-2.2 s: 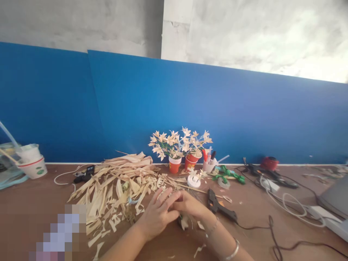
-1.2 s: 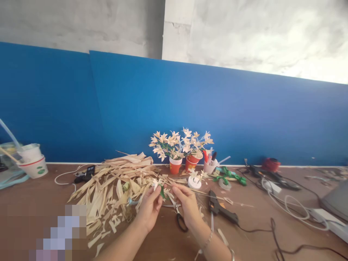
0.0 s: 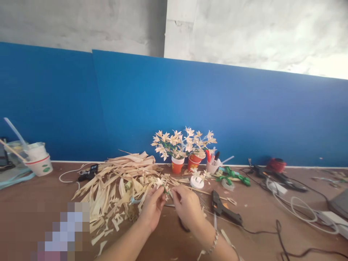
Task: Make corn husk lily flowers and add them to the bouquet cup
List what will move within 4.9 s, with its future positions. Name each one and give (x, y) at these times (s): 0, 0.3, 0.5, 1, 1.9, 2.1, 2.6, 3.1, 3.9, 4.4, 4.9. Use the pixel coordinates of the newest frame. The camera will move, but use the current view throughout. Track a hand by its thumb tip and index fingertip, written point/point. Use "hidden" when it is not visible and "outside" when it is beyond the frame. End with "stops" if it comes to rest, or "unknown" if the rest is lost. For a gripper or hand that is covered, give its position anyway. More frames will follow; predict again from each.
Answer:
corn husk lily on a long stem with green tape: (162, 187) (162, 188) (162, 188) (162, 189) (165, 190) (165, 190) (166, 192) (166, 192) (171, 199) (173, 202) (177, 209)
left hand: (165, 188)/(163, 189) (164, 187)/(162, 189) (164, 188)/(161, 189) (164, 187)/(161, 192) (166, 189)/(162, 188) (165, 189)/(163, 189) (165, 188)/(163, 190) (166, 188)/(163, 191) (165, 191)/(164, 194) (171, 196)/(170, 199) (179, 207)/(176, 208)
right hand: (175, 191)/(172, 195) (174, 193)/(171, 198) (173, 195)/(171, 200) (174, 195)/(171, 202) (176, 193)/(173, 197) (176, 192)/(173, 196) (176, 193)/(173, 196) (177, 193)/(174, 196) (173, 191)/(168, 193) (173, 193)/(167, 196) (178, 198)/(171, 202)

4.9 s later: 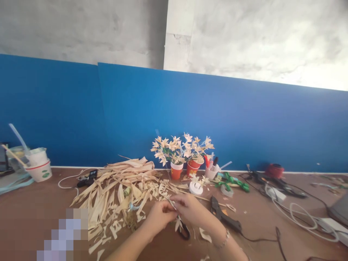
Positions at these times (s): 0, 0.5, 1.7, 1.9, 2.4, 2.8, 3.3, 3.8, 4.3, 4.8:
corn husk lily on a long stem with green tape: (176, 216) (177, 221) (173, 208) (171, 205) (173, 202) (174, 204) (172, 202) (174, 207) (173, 202) (173, 203)
left hand: (178, 213)/(175, 215) (180, 220)/(178, 220) (175, 204)/(171, 211) (172, 200)/(169, 209) (173, 203)/(172, 202) (171, 203)/(173, 205) (169, 200)/(171, 203) (172, 203)/(172, 208) (171, 204)/(173, 198) (170, 203)/(171, 206)
right hand: (177, 204)/(170, 209) (178, 209)/(171, 214) (174, 215)/(169, 200) (178, 211)/(170, 201) (179, 206)/(172, 198) (176, 210)/(173, 198) (176, 204)/(173, 204) (177, 210)/(175, 211) (176, 205)/(173, 206) (177, 208)/(173, 209)

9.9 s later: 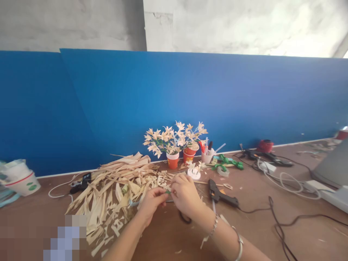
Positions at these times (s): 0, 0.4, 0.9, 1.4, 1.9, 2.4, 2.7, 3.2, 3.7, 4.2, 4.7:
right hand: (172, 192)/(173, 194) (171, 196)/(170, 198) (171, 200)/(171, 203) (172, 195)/(171, 197) (170, 191)/(169, 193) (171, 192)/(169, 195) (169, 196)/(168, 199) (170, 198)/(169, 201) (171, 201)/(170, 203) (173, 196)/(170, 197) (172, 198)/(170, 200)

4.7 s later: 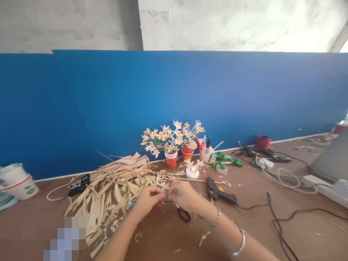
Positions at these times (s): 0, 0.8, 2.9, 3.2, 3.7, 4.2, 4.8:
corn husk lily on a long stem with green tape: (167, 194) (170, 202) hidden (174, 197) (175, 202) (175, 205) (168, 195)
small corn husk lily flower: (194, 167) (194, 167) (194, 167) (192, 165) (177, 189) (177, 193) hidden
right hand: (170, 197)/(168, 199) (172, 203)/(170, 209) (198, 171)/(196, 171) (189, 175)/(186, 174) (173, 183)/(169, 182) (177, 198)/(168, 190) (171, 197)/(168, 195)

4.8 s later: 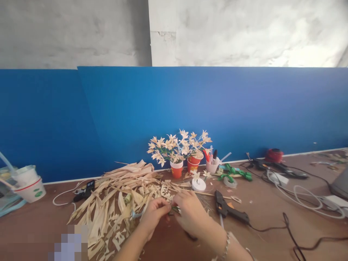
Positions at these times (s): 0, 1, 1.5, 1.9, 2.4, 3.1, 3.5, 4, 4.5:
right hand: (176, 211)/(173, 208) (174, 213)/(173, 214) (175, 213)/(174, 213) (174, 209)/(173, 212) (174, 207)/(172, 211) (174, 212)/(175, 215) (174, 208)/(171, 208) (172, 212)/(172, 216) (174, 207)/(172, 211)

